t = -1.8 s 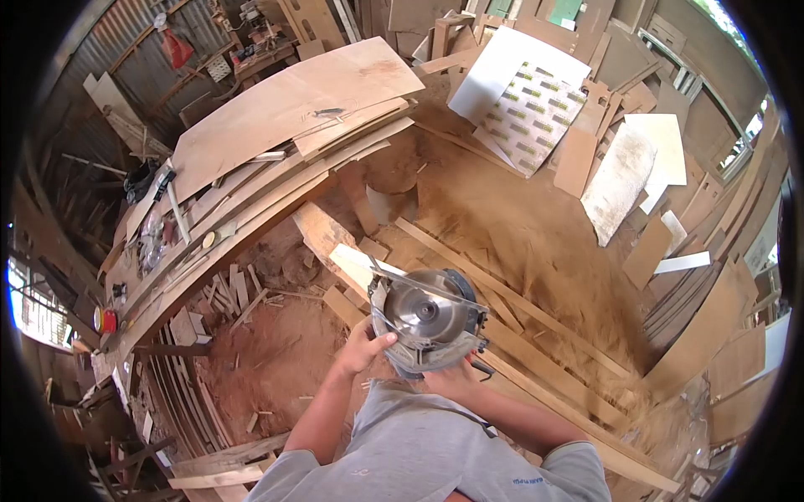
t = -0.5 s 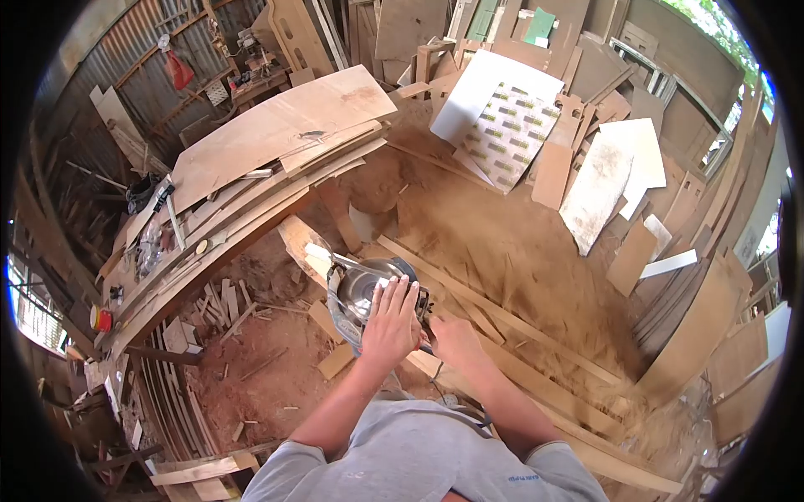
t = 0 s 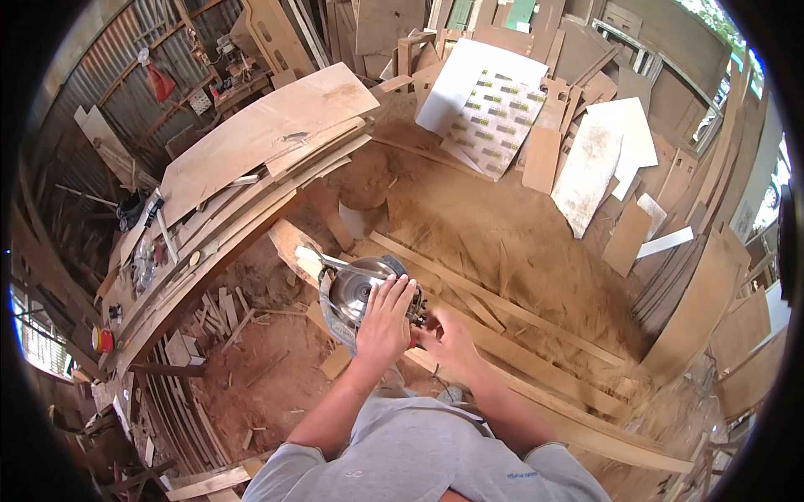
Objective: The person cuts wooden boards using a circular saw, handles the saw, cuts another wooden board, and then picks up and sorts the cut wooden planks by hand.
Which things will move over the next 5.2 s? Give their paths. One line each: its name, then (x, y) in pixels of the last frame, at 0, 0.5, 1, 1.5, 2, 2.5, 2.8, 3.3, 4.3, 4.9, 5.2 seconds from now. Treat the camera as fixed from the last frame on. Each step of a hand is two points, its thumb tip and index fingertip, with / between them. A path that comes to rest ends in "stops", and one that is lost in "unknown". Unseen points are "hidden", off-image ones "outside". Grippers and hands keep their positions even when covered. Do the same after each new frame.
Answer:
red and silver circular saw: (367, 301) (366, 301) (369, 300) (370, 300) (369, 302) (372, 307) (420, 349) outside hidden hidden hidden
left hand: (403, 317)/(410, 282) (401, 312)/(411, 285) (401, 311)/(413, 287) (402, 314)/(412, 288) (387, 319)/(398, 300) (334, 300)/(350, 287) (388, 343)/(401, 326) outside/(598, 498) (704, 472)/(703, 466) (712, 456)/(708, 455) (700, 471)/(697, 470)
right hand: (415, 336)/(426, 312) (398, 337)/(423, 289) (418, 331)/(425, 317) (427, 308)/(413, 330) (375, 362)/(370, 346) (364, 350)/(361, 327) (393, 383)/(393, 362) outside unknown

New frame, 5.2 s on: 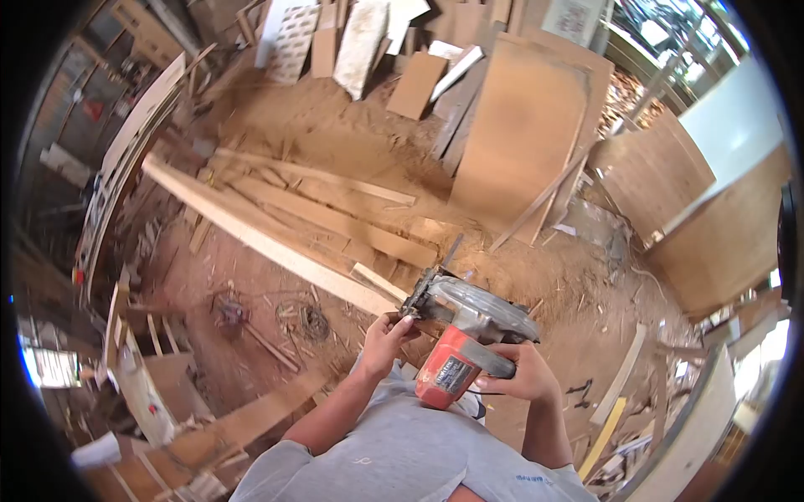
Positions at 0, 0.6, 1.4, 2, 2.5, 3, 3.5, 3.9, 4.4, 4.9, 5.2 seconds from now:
red and silver circular saw: (465, 331) (436, 341) (415, 332) (395, 323) (377, 310) (351, 292) (314, 275) (310, 272) (309, 276) (329, 285) (350, 294)
left hand: (406, 319)/(410, 318) (391, 329)/(397, 332) (369, 322)/(380, 321) (354, 314)/(366, 314) (342, 314)/(355, 313) (313, 338)/(324, 330) (281, 318)/(288, 310) (291, 320)/(288, 310) (266, 311)/(282, 308) (284, 322)/(300, 318) (305, 332)/(319, 329)
right hand: (481, 385)/(477, 357) (440, 375)/(446, 352) (422, 373)/(423, 348) (398, 360)/(400, 339) (372, 350)/(377, 327) (330, 328)/(338, 312) (289, 304)/(301, 292) (283, 300)/(293, 286) (284, 301)/(294, 290) (307, 315)/(314, 300) (333, 329)/(341, 315)

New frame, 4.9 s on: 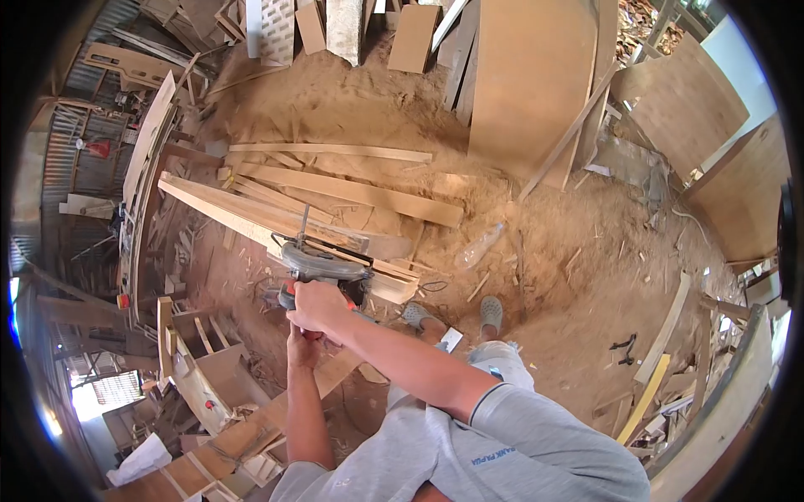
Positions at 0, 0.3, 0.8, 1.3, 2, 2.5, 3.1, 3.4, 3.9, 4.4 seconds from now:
red and silver circular saw: (323, 276) (341, 283) (356, 288) (321, 275) (254, 251) (235, 238) (209, 223) (199, 218) (187, 208) (171, 201)
left hand: (290, 316)/(307, 308) (307, 325)/(324, 318) (323, 331)/(337, 326) (300, 314)/(309, 304) (243, 278)/(256, 274) (225, 264)/(237, 260) (203, 246)/(211, 242) (194, 238)/(203, 236) (182, 229)/(190, 227) (171, 218)/(176, 219)
right hand: (295, 315)/(304, 297) (316, 327)/(326, 310) (331, 338)/(339, 317) (292, 316)/(305, 296) (238, 274)/(247, 264) (215, 259)/(225, 250) (193, 240)/(202, 234) (184, 232)/(193, 228) (174, 222)/(182, 219) (163, 212)/(170, 208)

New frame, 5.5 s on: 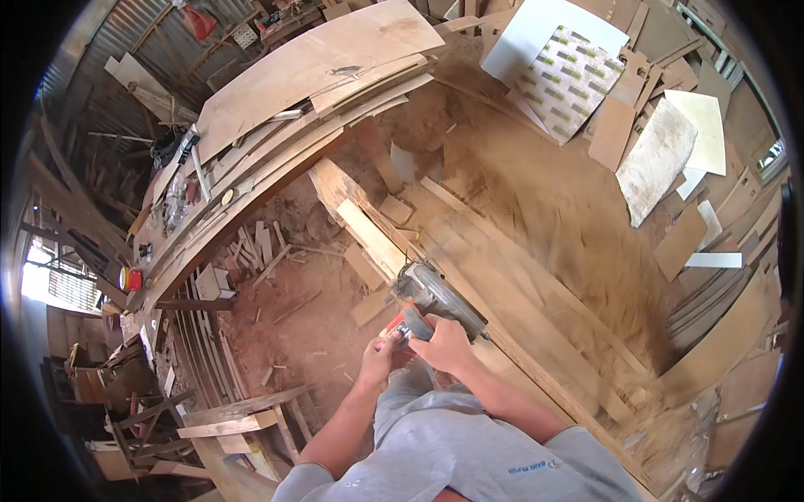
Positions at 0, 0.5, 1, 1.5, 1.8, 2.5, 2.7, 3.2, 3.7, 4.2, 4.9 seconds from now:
red and silver circular saw: (427, 305) (381, 253) (343, 210) (337, 203) (391, 213) (601, 460) (580, 488) outside outside outside outside
long pale wooden plank: (490, 359) (490, 359) (490, 359) (490, 359) (490, 359) (517, 384) (532, 399) (554, 413) (580, 425) (574, 415) (559, 411)
left hand: (396, 332)/(406, 334) (350, 280)/(361, 279) (313, 229)/(324, 225) (307, 233)/(308, 236) (335, 235)/(342, 240) (478, 369)/(494, 348) (486, 377)/(497, 361) (490, 377)/(501, 359) (487, 372)/(499, 353) (485, 366)/(494, 351) (492, 376)/(498, 363)
right hand: (412, 339)/(421, 329) (357, 278)/(370, 271) (318, 229)/(332, 221) (321, 230)/(332, 217) (372, 252)/(389, 235) (570, 477)/(581, 470) (554, 501)/(563, 495) outside outside outside outside

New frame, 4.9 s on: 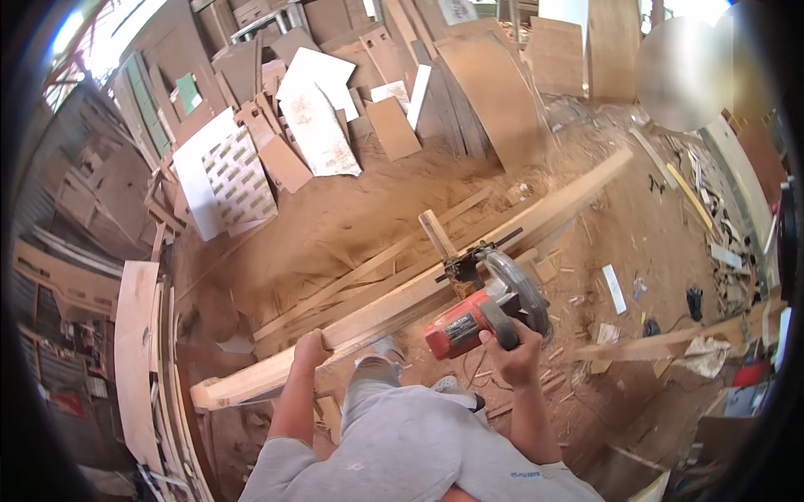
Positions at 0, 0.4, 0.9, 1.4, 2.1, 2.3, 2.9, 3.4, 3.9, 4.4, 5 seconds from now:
red and silver circular saw: (487, 304) (438, 269) (519, 247) (639, 221) (680, 199) (678, 174) (655, 120) (626, 119) (599, 154) (579, 172) (579, 181)
long pale wooden plank: (407, 299) (405, 296) (431, 285) (497, 243) (563, 200) (588, 178) (577, 169) (584, 149) (582, 136) (578, 144) (580, 151)
left hand: (333, 351)/(322, 343) (393, 320)/(382, 309) (462, 281)/(451, 263) (555, 222)/(537, 213) (613, 182)/(597, 171) (628, 166)/(614, 158) (629, 165)/(618, 156) (621, 144)/(619, 150) (615, 148)/(614, 145) stops
right hand: (485, 333)/(489, 325) (437, 290)/(443, 281) (515, 264)/(523, 259) (641, 236)/(641, 235) (686, 203)/(686, 204) (685, 177)/(685, 179) (664, 123)/(663, 123) (637, 119)/(632, 119) (605, 153)/(601, 154) (584, 176)/(581, 173) (585, 185)/(580, 187)

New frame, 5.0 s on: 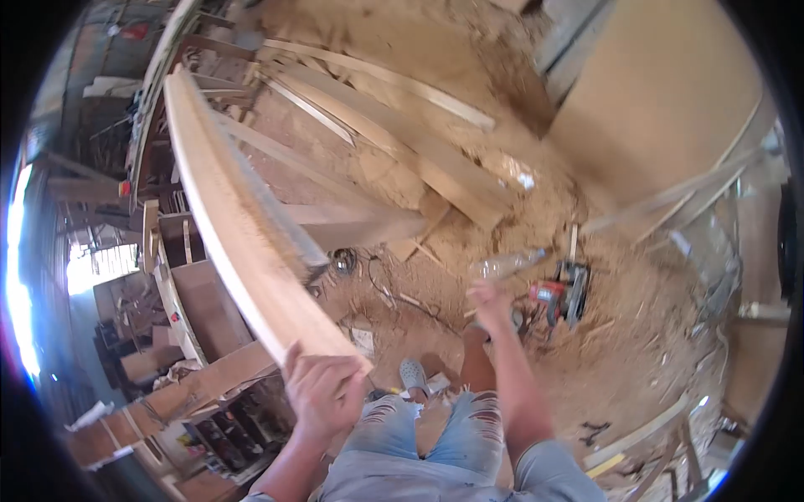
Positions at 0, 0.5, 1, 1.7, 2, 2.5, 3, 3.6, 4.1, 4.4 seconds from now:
long pale wooden plank: (229, 233) (170, 222) (164, 194) (170, 152) (182, 154) (186, 132) (182, 117) (188, 87) (213, 90) (224, 95)
left hand: (357, 375)/(353, 369) (282, 421)/(236, 358) (212, 327)/(212, 306) (189, 234)/(196, 230) (181, 160)/(186, 162) (189, 109)/(194, 119) (175, 110)/(184, 108) (191, 74)/(202, 70) (221, 75)/(232, 79) (225, 70)/(225, 62)
right hand: (469, 295)/(474, 286) (337, 339)/(345, 298) (277, 367)/(297, 342) (236, 313)/(254, 279) (186, 210)/(201, 172) (183, 191)/(201, 159) (183, 195)/(192, 156) (166, 136)/(187, 93) (173, 102)/(191, 65) (207, 100)/(219, 70)

